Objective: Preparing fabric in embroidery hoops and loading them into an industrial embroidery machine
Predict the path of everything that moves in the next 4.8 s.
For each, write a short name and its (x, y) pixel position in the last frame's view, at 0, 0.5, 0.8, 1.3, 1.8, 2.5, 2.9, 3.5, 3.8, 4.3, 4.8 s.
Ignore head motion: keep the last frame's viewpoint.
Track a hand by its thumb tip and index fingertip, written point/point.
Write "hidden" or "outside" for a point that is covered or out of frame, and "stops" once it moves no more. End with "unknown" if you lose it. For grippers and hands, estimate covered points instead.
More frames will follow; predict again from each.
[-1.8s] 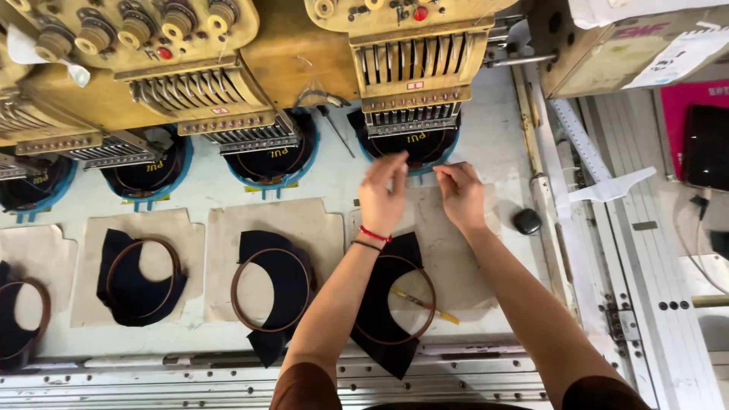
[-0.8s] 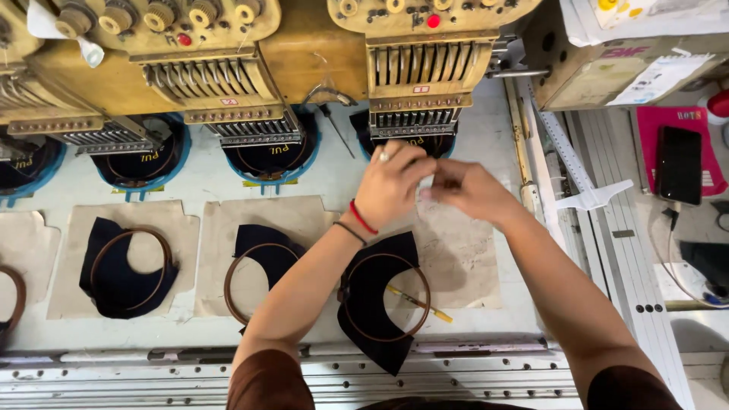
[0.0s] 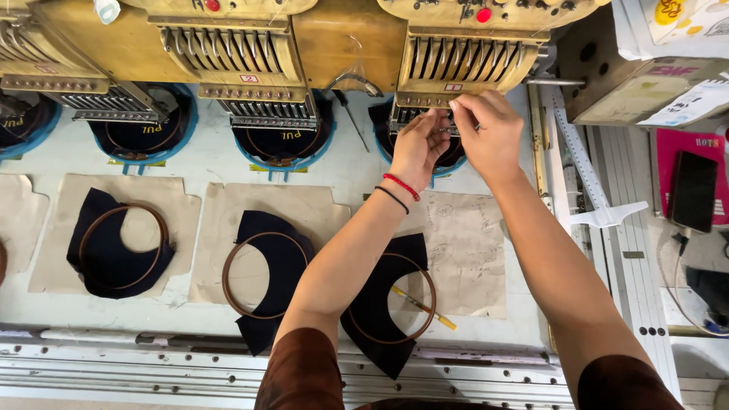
left hand: (432, 112)/(445, 112) (435, 125)/(439, 133) (419, 190)/(420, 182) (435, 169)/(436, 168) (424, 136)/(430, 135) (436, 153)/(433, 157) (458, 215)/(458, 218) (441, 185)/(447, 183) (439, 173)/(443, 172) (416, 144)/(423, 142) (423, 141)/(427, 139)
right hand: (454, 99)/(452, 101) (448, 121)/(440, 111) (428, 197)/(430, 183) (442, 127)/(440, 129) (441, 128)/(441, 131) (450, 133)/(448, 126) (448, 165)/(440, 160) (456, 194)/(447, 191) (449, 201)/(444, 172) (440, 149)/(441, 146) (437, 143)/(439, 144)

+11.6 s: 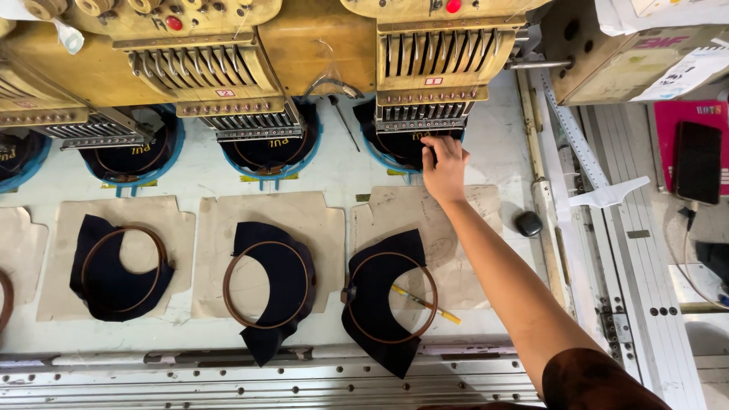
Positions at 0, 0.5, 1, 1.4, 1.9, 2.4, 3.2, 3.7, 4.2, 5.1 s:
right hand: (426, 146)/(422, 143) (427, 148)/(423, 143) (504, 287)/(502, 277) outside outside outside outside outside outside outside

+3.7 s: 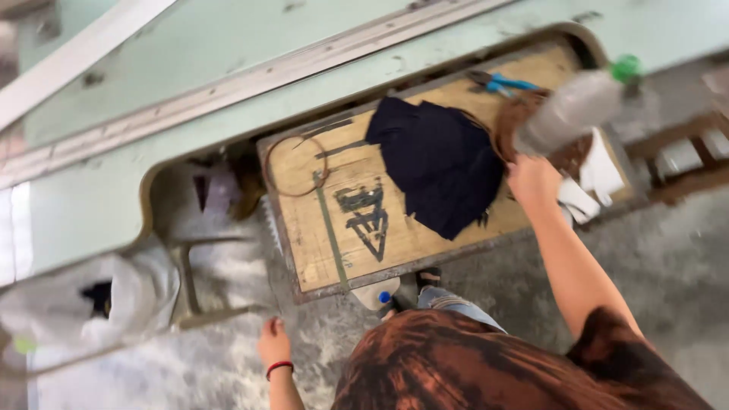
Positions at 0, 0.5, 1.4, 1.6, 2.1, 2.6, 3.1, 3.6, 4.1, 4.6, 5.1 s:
brown outer hoop with clamp: hidden (550, 62) (361, 228) (361, 204) stops
brown inner hoop ring: hidden (547, 61) (357, 227) (358, 202) (355, 199) (355, 198) (348, 191) (291, 156) stops
curved navy fabric piece: hidden hidden hidden hidden hidden hidden hidden hidden (379, 161) (368, 226) (373, 227)
left hand: (279, 320)/(279, 318) (274, 279)/(274, 271) (340, 238)/(336, 224) (335, 216)/(331, 206) (335, 211)/(329, 210) (353, 229)/(331, 200) (346, 224)/(350, 225) (302, 190)/(307, 182) (334, 214)/(322, 190) (350, 219)/(344, 193) (375, 255)/(367, 217)
right hand: (512, 166)/(518, 171) (528, 114)/(535, 120) (383, 219)/(382, 205) (379, 195)/(378, 171) (386, 192)/(374, 171) (385, 190)/(374, 170) (386, 183)/(373, 160) (422, 140)/(398, 136) (386, 188)/(381, 183) (377, 210)/(378, 200) (376, 208)/(379, 199)

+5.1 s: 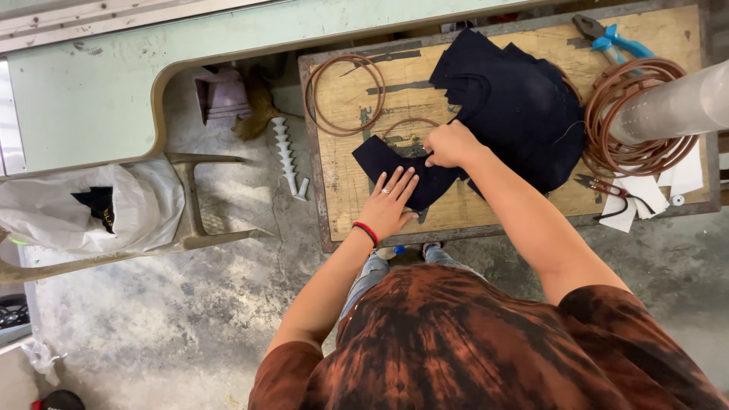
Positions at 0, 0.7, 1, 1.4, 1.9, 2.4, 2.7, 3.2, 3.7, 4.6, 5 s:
brown outer hoop with clamp: (413, 156) (413, 156) (413, 156) (413, 156) (413, 156) (413, 156) (413, 156) (413, 156) (413, 156) (454, 242) (550, 331)
brown inner hoop ring: (347, 93) (347, 93) (347, 93) (348, 94) (413, 153) (410, 148) (409, 145) (411, 141) (412, 146) (471, 255) (573, 363)
curved navy fabric piece: (419, 186) (417, 180) (415, 179) (413, 180) (413, 177) (413, 177) (413, 177) (413, 177) (413, 177) (445, 258) (530, 326)
left hand: (418, 217)/(418, 176) (414, 189)/(407, 176) (405, 174)/(398, 150) (364, 128)/(364, 123) (389, 182)/(397, 165) (397, 144)/(387, 126) (401, 149)/(390, 127) (407, 147)/(391, 120) (408, 147)/(395, 121) (461, 214)/(461, 206) (500, 299)/(518, 285)
right hand: (425, 164)/(430, 154) (416, 194)/(428, 159) (415, 193)/(433, 140) (430, 160)/(444, 132) (468, 153)/(466, 142) (426, 142)/(431, 120) (426, 145)/(430, 122) (417, 148)/(426, 118) (418, 148)/(422, 119) (480, 225)/(480, 217) (573, 366)/(568, 361)

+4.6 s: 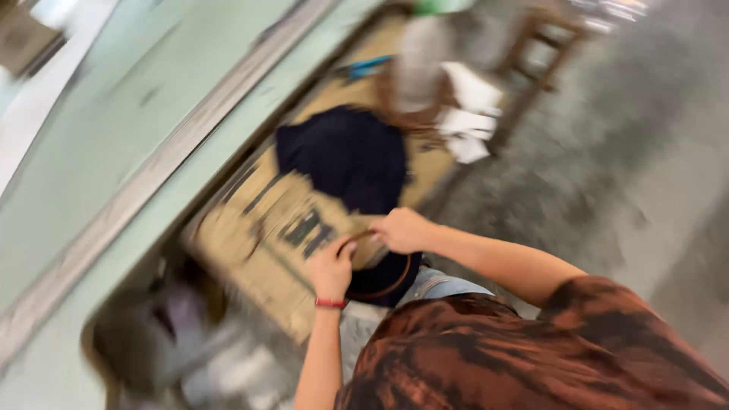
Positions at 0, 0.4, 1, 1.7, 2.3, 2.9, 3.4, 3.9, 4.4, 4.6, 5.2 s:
brown outer hoop with clamp: (374, 264) (509, 259) hidden hidden hidden hidden hidden hidden hidden hidden hidden
brown inner hoop ring: (374, 264) (515, 262) hidden hidden hidden hidden hidden hidden hidden hidden hidden
curved navy fabric piece: (380, 280) (495, 268) hidden hidden hidden hidden hidden hidden hidden hidden hidden
brown outer hoop with clamp: hidden hidden hidden (392, 87) (287, 202) (293, 231) (296, 232) (289, 233) stops
brown inner hoop ring: hidden hidden hidden (391, 87) (287, 202) (292, 230) (295, 232) (270, 246) (271, 308) stops
left hand: (354, 242)/(351, 237) (432, 273)/(435, 252) (405, 282)/(407, 270) (342, 271)/(338, 261) (250, 251)/(267, 228) (297, 257)/(277, 259) (301, 263)/(270, 256) (288, 273)/(291, 268) (301, 316)/(300, 310) (297, 313)/(298, 306) (295, 304)/(295, 298)
right hand: (371, 237)/(371, 232) (545, 267)/(541, 267) (570, 236)/(565, 234) (390, 129)/(393, 124) (335, 174)/(322, 188) (315, 218)/(297, 196) (323, 219)/(306, 199) (303, 192)/(291, 179) (312, 131)/(329, 122) (312, 131)/(328, 124) (315, 134)/(318, 121)

